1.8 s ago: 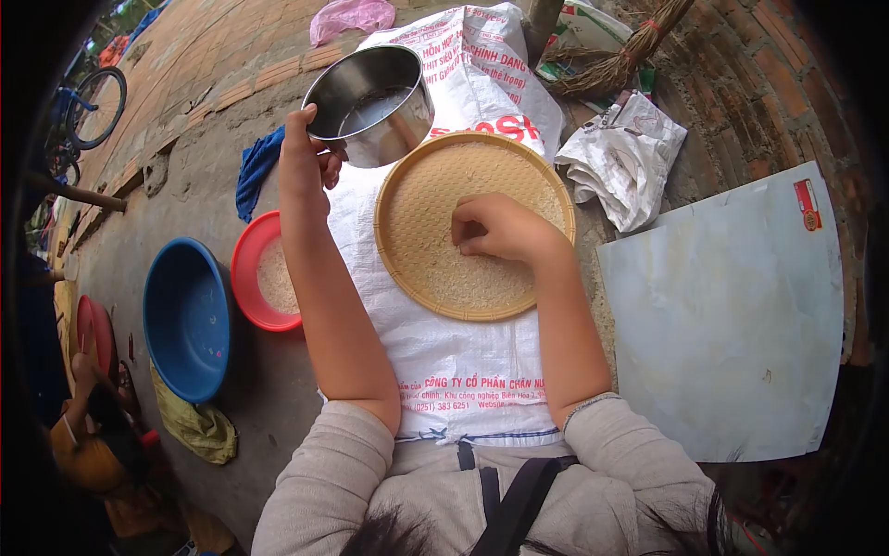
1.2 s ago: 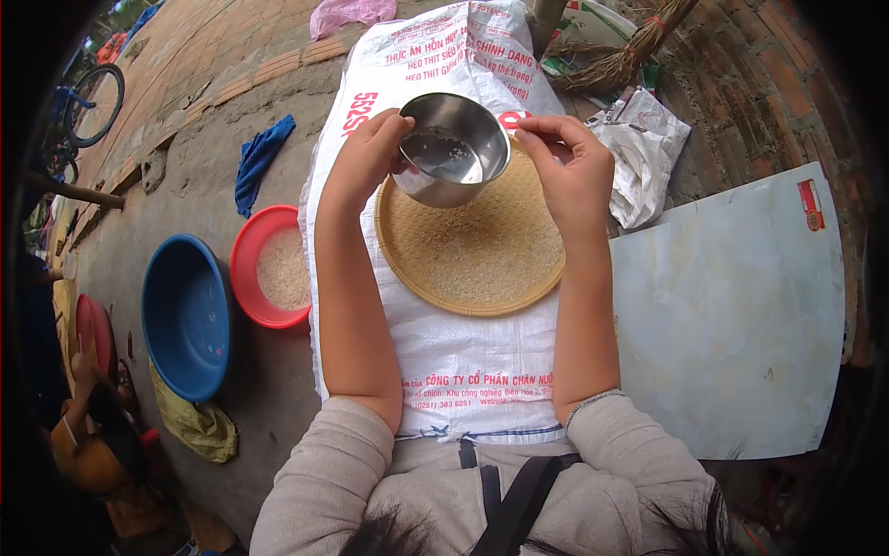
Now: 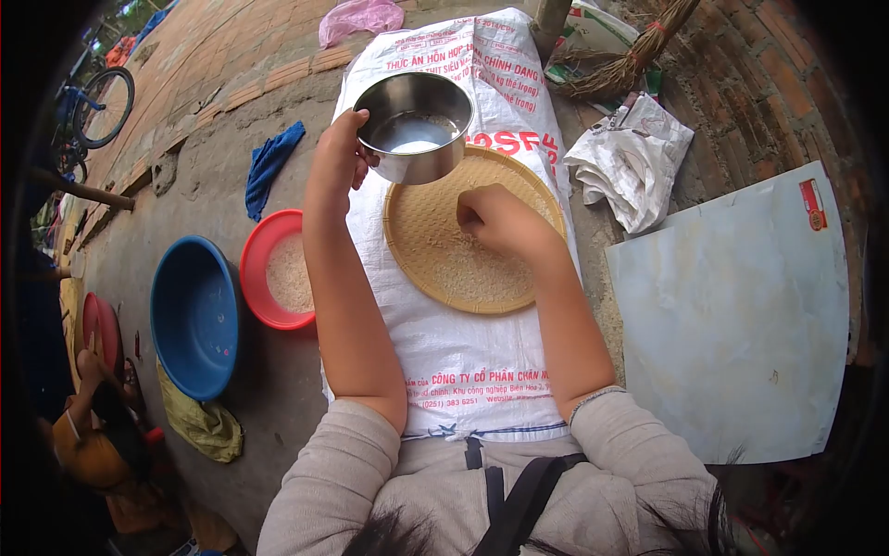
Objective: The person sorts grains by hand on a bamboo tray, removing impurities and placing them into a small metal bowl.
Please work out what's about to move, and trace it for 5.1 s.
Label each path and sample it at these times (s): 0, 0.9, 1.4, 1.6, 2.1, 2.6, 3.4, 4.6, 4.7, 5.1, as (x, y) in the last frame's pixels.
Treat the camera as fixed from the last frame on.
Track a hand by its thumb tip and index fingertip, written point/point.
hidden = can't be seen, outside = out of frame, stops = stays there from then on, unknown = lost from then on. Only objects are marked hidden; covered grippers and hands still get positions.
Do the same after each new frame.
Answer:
small metal bowl: (413, 126) (408, 118) (409, 117) (410, 118) (473, 148) (527, 150) (579, 139) (623, 148) (617, 149) (587, 150)
left hand: (359, 111)/(374, 134) (355, 111)/(374, 139) (355, 111)/(375, 140) (359, 112)/(378, 143) (425, 123)/(428, 142) (472, 122)/(476, 145) (532, 274)/(537, 265) (555, 275)/(576, 255) (551, 284)/(569, 272) (538, 248)/(548, 241)
right hand: (469, 231)/(467, 222) (500, 245)/(482, 214) (484, 230)/(476, 225) (484, 214)/(475, 209) (533, 138)/(540, 113) (587, 127)/(554, 121) (625, 135)/(605, 127) (665, 161)/(648, 148) (661, 158)/(645, 146) (632, 143)/(615, 138)

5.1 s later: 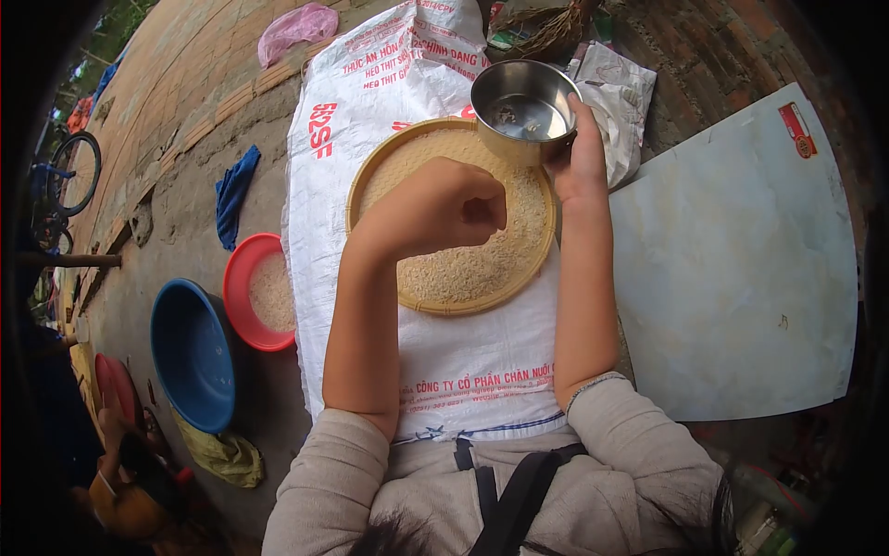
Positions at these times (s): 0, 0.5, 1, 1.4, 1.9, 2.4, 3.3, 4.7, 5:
small metal bowl: (525, 111) (479, 145) (572, 99) (552, 103) (536, 107) (475, 132) (267, 231) (242, 144) (205, 172)
round bamboo tray: (451, 217) (451, 217) (451, 217) (451, 217) (451, 217) (451, 217) (451, 217) (433, 213) (433, 214)
left hand: (481, 229)/(490, 220) (446, 138)/(451, 115) (536, 224)/(547, 211) (536, 226)/(546, 213) (533, 239)/(542, 232) (426, 188)/(431, 175) (286, 207)/(281, 193) (242, 165)/(260, 148) (222, 190)/(228, 184)
right hand: (572, 93)/(555, 92) (521, 102)/(499, 103) (622, 104)/(610, 99) (604, 99)/(586, 90) (590, 98)/(575, 92) (532, 99)/(517, 100) (373, 134)/(351, 141) (455, 159)/(477, 135) (463, 160)/(477, 146)

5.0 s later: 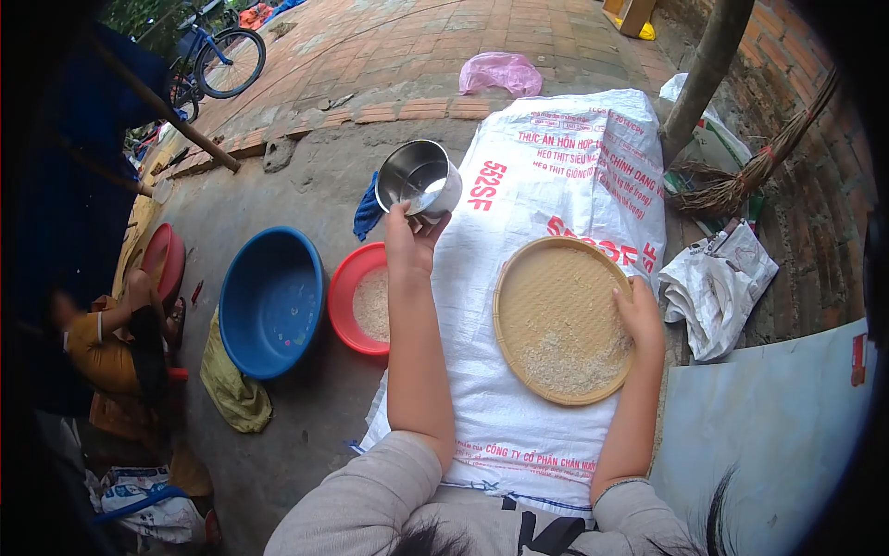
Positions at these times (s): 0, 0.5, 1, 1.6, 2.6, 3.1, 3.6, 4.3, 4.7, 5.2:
small metal bowl: (418, 182) (425, 225) (441, 227) (415, 227) stops
round bamboo tray: (567, 321) (561, 319) (562, 320) (561, 320) (500, 249) (618, 263) (629, 263) (628, 264) (517, 246) (572, 251)
left hand: (414, 202)/(416, 196) (428, 245)/(418, 236) (439, 248)/(432, 245) (440, 238)/(443, 242) (435, 214)/(452, 187) (550, 225)/(558, 203) (566, 226)/(568, 201) (562, 229)/(564, 203) (446, 213)/(458, 192) (501, 214)/(505, 195)
right hand: (615, 292)/(629, 285) (614, 279)/(623, 278) (618, 280)/(626, 276) (628, 287)/(631, 285) (598, 265)/(601, 245) (701, 280)/(693, 264) (706, 279)/(696, 263) (703, 279)/(693, 266) (621, 264)/(618, 249) (663, 267)/(660, 260)

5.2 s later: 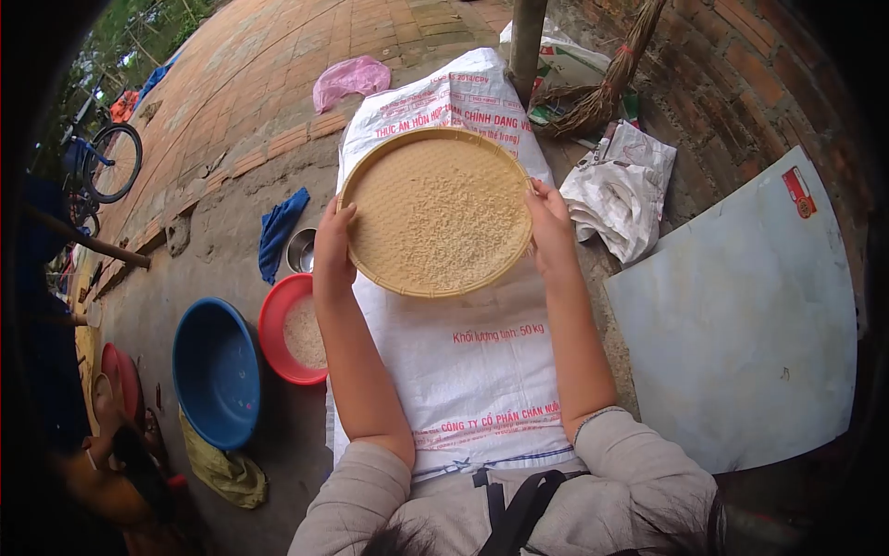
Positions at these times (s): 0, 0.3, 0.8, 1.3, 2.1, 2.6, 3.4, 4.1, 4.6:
round bamboo tray: (436, 213) (447, 219) (418, 242) (475, 274) (482, 281) (493, 298) stops
small handful of grains: hidden hidden hidden hidden hidden hidden (602, 229) (540, 246) (576, 226)
left hand: (357, 207)/(359, 189) (363, 214)/(365, 193) (335, 231)/(340, 216) (397, 265)/(385, 257) (514, 342)/(534, 303) (469, 265)/(481, 253) (547, 285)/(549, 252) (530, 235)/(544, 224) (483, 292)/(489, 285)
right hand: (533, 190)/(530, 186) (538, 187)/(539, 184) (504, 214)/(509, 214) (550, 254)/(557, 244) (543, 217)/(548, 211) (536, 189)/(521, 189) (607, 202)/(592, 188) (549, 211)/(522, 205) (584, 201)/(567, 184)

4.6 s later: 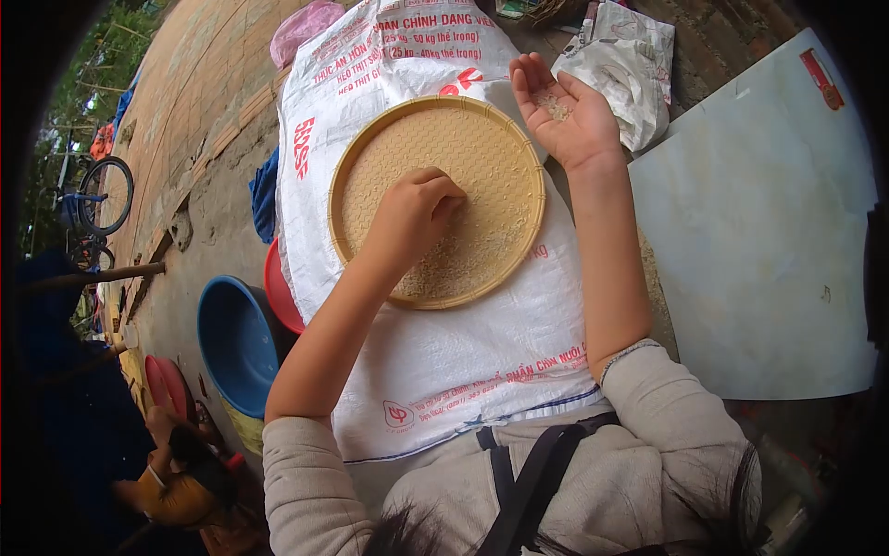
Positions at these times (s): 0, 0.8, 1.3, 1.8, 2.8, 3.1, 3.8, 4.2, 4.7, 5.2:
small handful of grains: (554, 107) (534, 114) (429, 176) (499, 124) (486, 132) (459, 148) (508, 128) (452, 162) (423, 176) (397, 190)
left hand: (454, 201)/(460, 192) (426, 266)/(436, 250) (400, 169)/(404, 144) (450, 262)/(454, 250) (435, 267)/(439, 254) (417, 216)/(424, 206) (430, 275)/(437, 260) (413, 176)/(418, 164) (414, 151)/(456, 139) (378, 161)/(394, 151)
right hand: (559, 76)/(531, 60) (534, 82)/(505, 72) (429, 137)/(398, 141) (494, 92)/(468, 86) (482, 105)/(455, 97) (454, 116)/(424, 117) (505, 97)/(477, 94) (448, 124)/(415, 131) (401, 126)/(414, 157) (403, 141)/(398, 129)

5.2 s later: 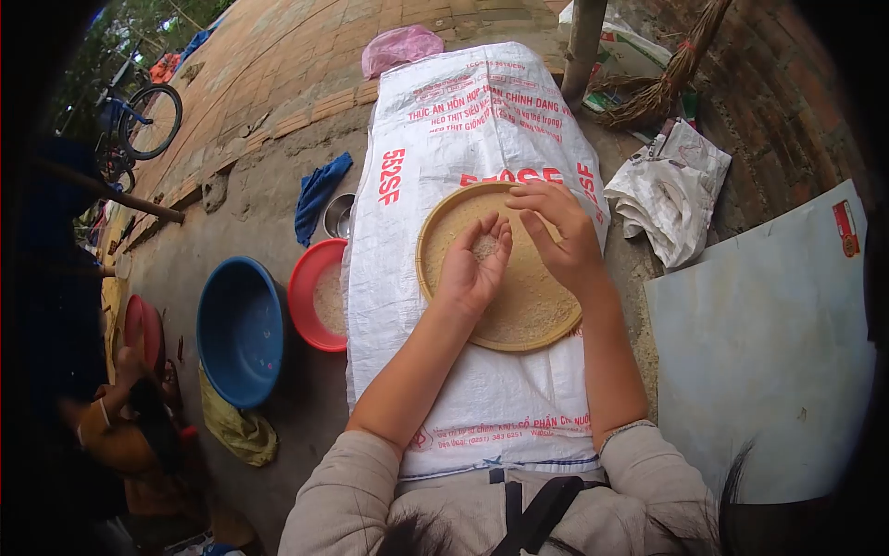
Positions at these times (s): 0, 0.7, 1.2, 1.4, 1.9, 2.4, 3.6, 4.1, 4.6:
round bamboo tray: (504, 265) (503, 266) (499, 262) (502, 264) (478, 266) (368, 251) (414, 241) (535, 243) (496, 300)
left hand: (475, 217)/(492, 214) (356, 200)/(357, 227) (274, 192)/(285, 195) (321, 199)/(297, 208) (375, 228)/(385, 221) (282, 244)/(293, 221) (326, 238)/(337, 222) (451, 216)/(460, 207) (410, 286)/(410, 265)
right hand: (525, 217)/(520, 203) (569, 217)/(576, 214) (571, 207)/(575, 206) (574, 210)/(577, 209) (555, 213)/(558, 209) (468, 227)/(468, 213) (509, 221)/(507, 206) (626, 237)/(628, 227) (588, 289)/(591, 277)

